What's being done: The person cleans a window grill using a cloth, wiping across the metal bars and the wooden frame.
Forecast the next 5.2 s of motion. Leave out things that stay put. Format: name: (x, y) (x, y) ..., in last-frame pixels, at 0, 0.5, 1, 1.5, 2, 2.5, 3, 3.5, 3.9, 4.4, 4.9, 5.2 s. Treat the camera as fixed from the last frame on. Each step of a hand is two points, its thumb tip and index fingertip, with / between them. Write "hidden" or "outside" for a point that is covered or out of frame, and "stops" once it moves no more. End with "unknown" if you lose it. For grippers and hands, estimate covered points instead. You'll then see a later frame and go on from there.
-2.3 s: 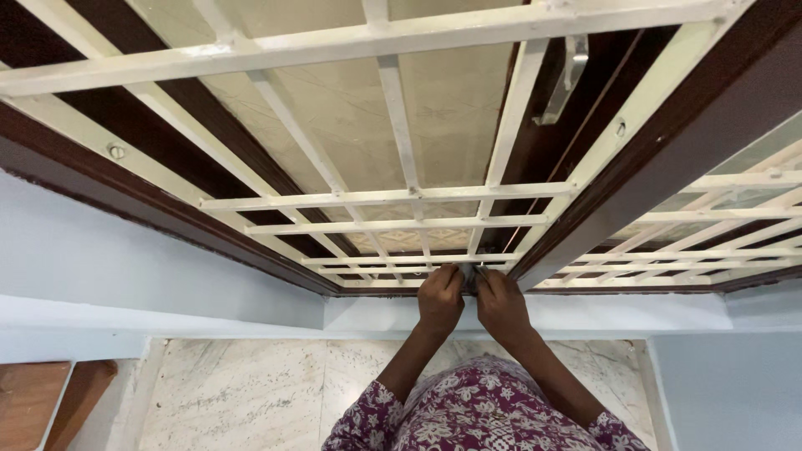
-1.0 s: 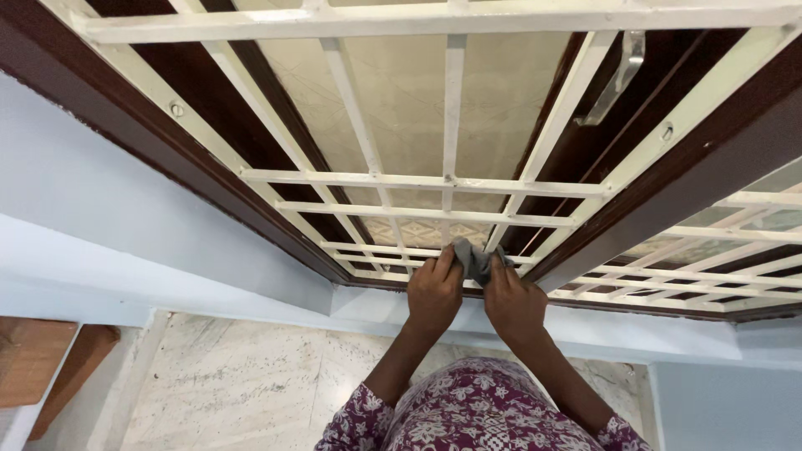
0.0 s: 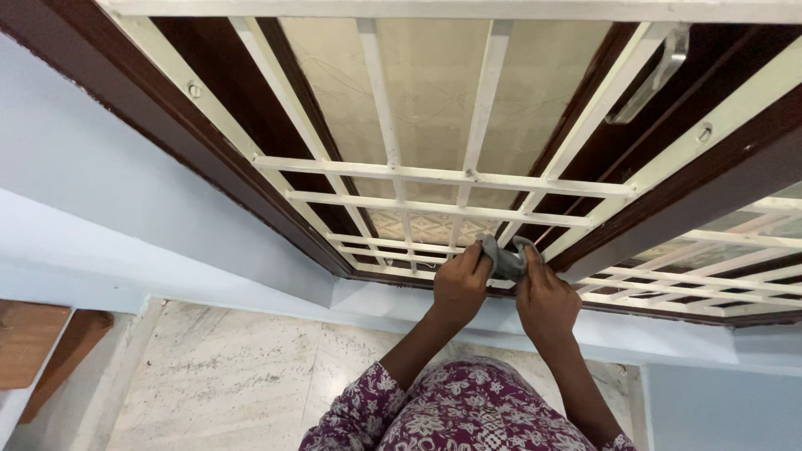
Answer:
grey cloth: (504, 259) (466, 270) (416, 246) (405, 250) (415, 246) (418, 259) (364, 239) (386, 255) (387, 277) (348, 195) (367, 198) (382, 249)
left hand: (484, 267)/(487, 254) (446, 275)/(450, 266) (403, 256)/(403, 243) (381, 263)/(383, 245) (408, 261)/(409, 241) (396, 278)/(406, 261) (375, 274)/(365, 272) (407, 284)/(398, 281) (404, 292)/(391, 280) (375, 254)/(364, 220) (389, 259)/(392, 225) (402, 266)/(398, 257)
right hand: (528, 275)/(528, 246) (488, 283)/(481, 262) (436, 262)/(434, 234) (430, 262)/(422, 235) (429, 269)/(429, 235) (435, 278)/(435, 240) (376, 234)/(371, 199) (387, 261)/(380, 237) (406, 283)/(392, 268) (358, 208)/(339, 179) (381, 221)/(363, 189) (400, 261)/(387, 240)

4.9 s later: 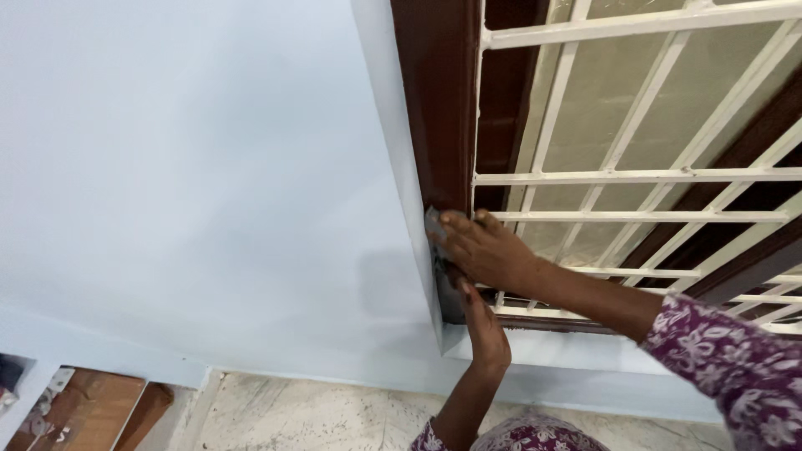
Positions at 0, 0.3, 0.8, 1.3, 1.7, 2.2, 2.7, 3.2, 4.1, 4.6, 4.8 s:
grey cloth: (437, 238) (446, 291) (422, 168) (424, 81) (442, 189) (444, 265) (481, 237) (432, 234) (452, 241) (458, 242) (459, 242)
left hand: (472, 289)/(463, 260) (472, 303)/(461, 297) (505, 247)/(440, 212) (537, 171)/(449, 112) (525, 263)/(473, 232) (516, 302)/(484, 276) (460, 275)/(443, 253) (413, 234)/(405, 218) (436, 233)/(428, 222) (445, 233)/(435, 223) (444, 228)/(439, 222)
right hand: (452, 258)/(433, 230) (465, 301)/(449, 282) (422, 181)/(410, 136) unknown

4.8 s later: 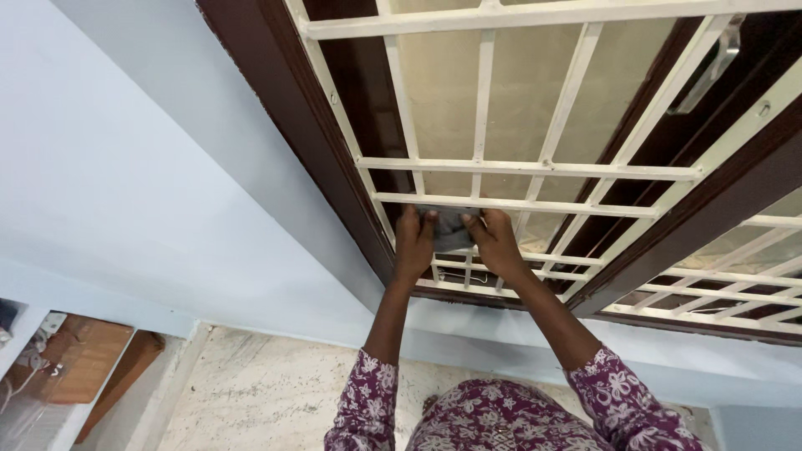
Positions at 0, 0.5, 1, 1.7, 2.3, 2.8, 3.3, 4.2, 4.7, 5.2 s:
grey cloth: (450, 228) (449, 235) (487, 260) (484, 225) (486, 239) (484, 244) (482, 225) (479, 238) (508, 264) (512, 232)
left hand: (436, 212)/(432, 205) (430, 230)/(427, 220) (456, 258)/(451, 255) (464, 220)/(465, 207) (466, 226)/(474, 226) (466, 235)/(473, 233) (460, 214)/(463, 207) (458, 230)/(462, 222) (490, 253)/(483, 244) (496, 235)/(487, 214)
right hand: (463, 217)/(462, 208) (471, 236)/(473, 227) (532, 286)/(527, 277) (505, 223)/(504, 199) (509, 230)/(501, 218) (505, 238)/(495, 231) (505, 220)/(498, 211) (505, 235)/(500, 223) (537, 274)/(544, 267) (538, 234)/(543, 214)

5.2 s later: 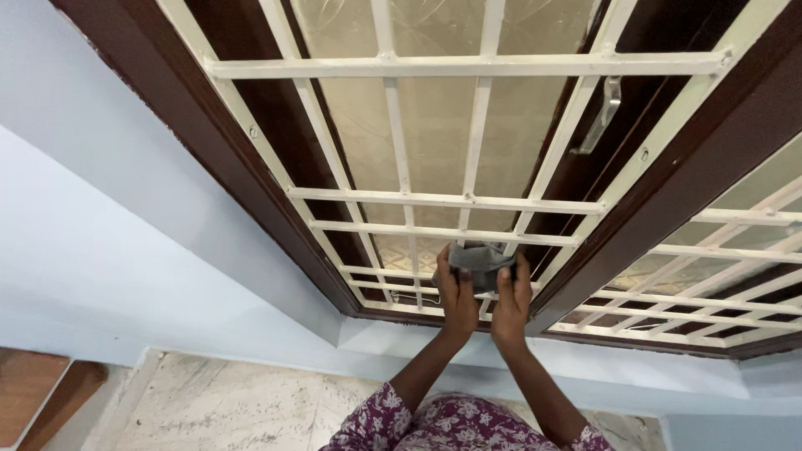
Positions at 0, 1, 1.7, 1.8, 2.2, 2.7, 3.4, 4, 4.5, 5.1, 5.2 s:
grey cloth: (481, 264) (415, 251) (397, 255) (401, 255) (414, 263) (397, 282) (452, 295) (371, 291) (307, 270) (363, 279) (372, 280)
left hand: (466, 266)/(457, 246) (397, 248)/(402, 239) (375, 244)/(380, 235) (380, 243)/(387, 238) (401, 262)/(403, 251) (395, 305)/(387, 276) (445, 315)/(443, 288) (364, 305)/(355, 279) (310, 282)/(293, 262) (365, 300)/(351, 275) (371, 304)/(360, 276)
right hand: (505, 266)/(510, 247) (440, 245)/(433, 238) (419, 244)/(415, 243) (424, 244)/(420, 243) (435, 269)/(443, 250) (408, 299)/(406, 288) (456, 320)/(457, 309) (384, 311)/(377, 297) (324, 303)/(310, 283) (375, 311)/(365, 293) (382, 312)/(374, 294)

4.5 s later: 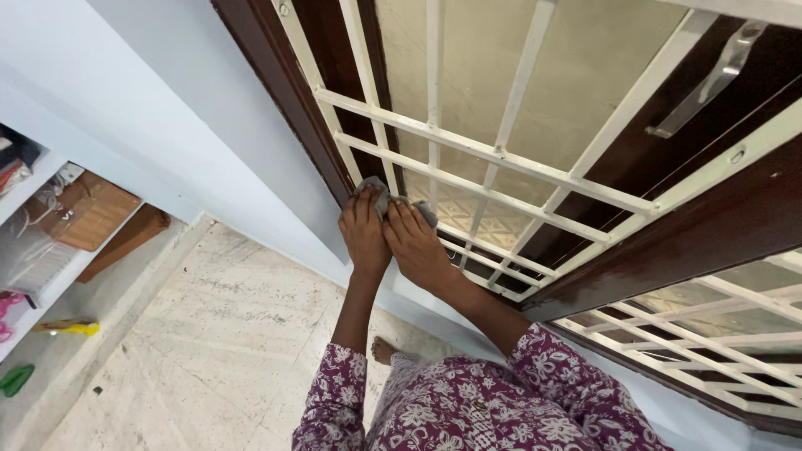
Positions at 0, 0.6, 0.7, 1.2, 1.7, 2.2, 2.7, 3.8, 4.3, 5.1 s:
grey cloth: (388, 203) (443, 231) (453, 236) (502, 264) (527, 251) (521, 229) (510, 217) (571, 237) (631, 253) (617, 260)
left hand: (387, 216)/(377, 190) (439, 253)/(434, 223) (445, 259)/(444, 228) (482, 282)/(491, 254) (508, 256)/(499, 220) (472, 216)/(476, 198) (451, 194)/(453, 176) (554, 241)/(560, 237) (615, 255)/(626, 254) (599, 260)/(616, 238)
right hand: (397, 242)/(389, 218) (444, 267)/(440, 246) (451, 270)/(449, 249) (504, 287)/(505, 278) (521, 251)/(534, 243) (553, 252)/(552, 229) (565, 230)/(576, 236) (565, 254)/(563, 248) (636, 274)/(639, 263) (720, 283)/(724, 272)

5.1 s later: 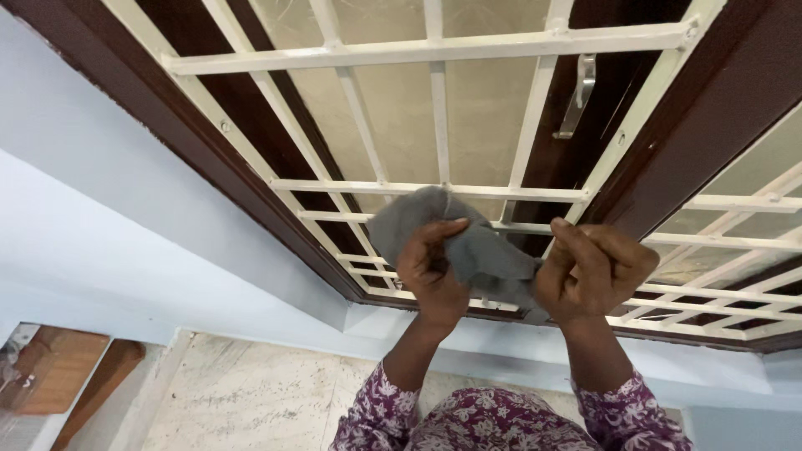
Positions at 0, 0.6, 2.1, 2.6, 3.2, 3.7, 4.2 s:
grey cloth: (470, 246) (511, 247) (400, 200) (508, 222) (551, 196) (530, 183) (524, 152)
left hand: (460, 251)/(456, 228) (458, 248)/(432, 241) (366, 205)/(368, 194) (469, 227)/(476, 209) (512, 174)/(509, 143) (502, 132)/(509, 116) (493, 89)/(502, 63)
right hand: (557, 236)/(552, 225) (605, 242)/(603, 227) (411, 221)/(387, 201) (507, 236)/(489, 219) (602, 162)/(650, 118) (604, 126)/(581, 130) (593, 75)/(567, 88)

